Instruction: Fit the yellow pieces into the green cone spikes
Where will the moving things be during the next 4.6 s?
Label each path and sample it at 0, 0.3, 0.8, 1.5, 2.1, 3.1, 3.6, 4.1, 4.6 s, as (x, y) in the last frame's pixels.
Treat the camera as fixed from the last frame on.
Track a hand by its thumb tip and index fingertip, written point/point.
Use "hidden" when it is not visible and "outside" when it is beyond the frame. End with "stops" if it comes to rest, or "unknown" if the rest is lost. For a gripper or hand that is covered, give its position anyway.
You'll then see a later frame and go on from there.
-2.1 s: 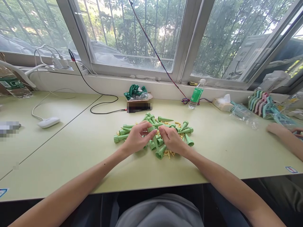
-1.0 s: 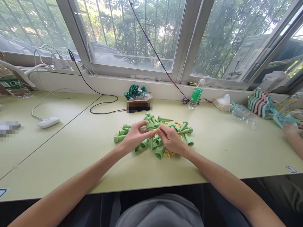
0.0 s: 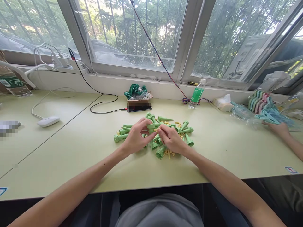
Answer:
green cone spike: (153, 127) (153, 128) (153, 129) (151, 135) (159, 130) (180, 112) (181, 116) (180, 117) (179, 117)
left hand: (158, 132)/(155, 128) (158, 133)/(155, 130) (157, 134)/(155, 130) (154, 126)/(153, 127) (153, 124)/(154, 130) (158, 132)/(154, 138) (159, 137)/(155, 142) stops
right hand: (157, 129)/(163, 137) (158, 128)/(164, 137) (158, 128)/(165, 137) (155, 133)/(154, 125) (157, 132)/(155, 125) (181, 109)/(181, 112) (182, 112)/(183, 116) (180, 113)/(183, 118) (178, 115)/(180, 117)

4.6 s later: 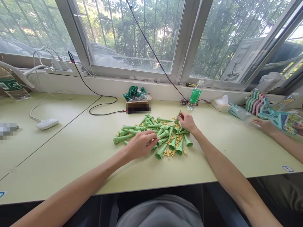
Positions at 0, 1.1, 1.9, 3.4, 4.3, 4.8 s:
green cone spike: (163, 120) (163, 120) (162, 120) (163, 117) (151, 130) (149, 135)
left hand: (158, 139)/(155, 144) (158, 140)/(154, 145) (158, 141)/(154, 145) (157, 135)/(154, 140) (152, 125)/(149, 125) (149, 121)/(149, 127)
right hand: (177, 116)/(179, 118) (163, 124)/(162, 123) (164, 124)/(162, 126) (164, 124)/(162, 124) (151, 142)/(149, 143) (154, 137)/(149, 131)

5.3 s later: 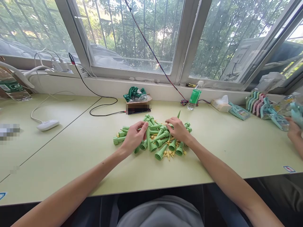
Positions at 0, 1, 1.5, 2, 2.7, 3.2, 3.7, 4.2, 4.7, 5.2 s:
small yellow plastic piece: hidden hidden hidden hidden (166, 122) (166, 122) (166, 122) (166, 122) (160, 124) (153, 129)
right hand: (167, 124)/(164, 123) (166, 125)/(163, 127) (165, 125)/(164, 129) (166, 125)/(165, 128) (165, 124)/(164, 127) (165, 124)/(164, 127) (168, 122)/(165, 123) (169, 122)/(165, 122) (164, 126)/(159, 124) (159, 130)/(152, 129)

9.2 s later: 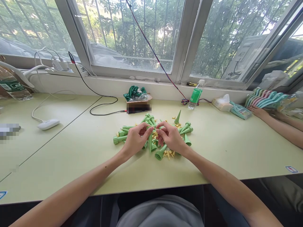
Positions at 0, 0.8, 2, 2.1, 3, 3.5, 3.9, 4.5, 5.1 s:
right hand: (156, 130)/(156, 131) (155, 131)/(156, 130) (158, 128)/(163, 138) (158, 129)/(164, 138) (156, 132)/(156, 133) (156, 133)/(161, 139) (156, 133)/(162, 139) (155, 136)/(153, 132) (156, 134)/(163, 140)

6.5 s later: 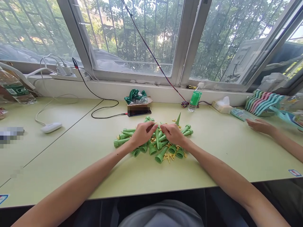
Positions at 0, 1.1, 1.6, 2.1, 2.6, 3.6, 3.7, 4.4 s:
left hand: (157, 126)/(155, 130) (157, 129)/(156, 130) (155, 124)/(153, 129) (156, 126)/(154, 130) (156, 127)/(156, 127) (157, 131)/(159, 126) (157, 131)/(159, 126) (157, 124)/(153, 123)
right hand: (160, 126)/(164, 134) (161, 127)/(164, 134) (159, 130)/(157, 126) (158, 130)/(158, 132) (159, 131)/(161, 134) (161, 130)/(165, 135) (161, 130)/(164, 135) (160, 130)/(158, 125)

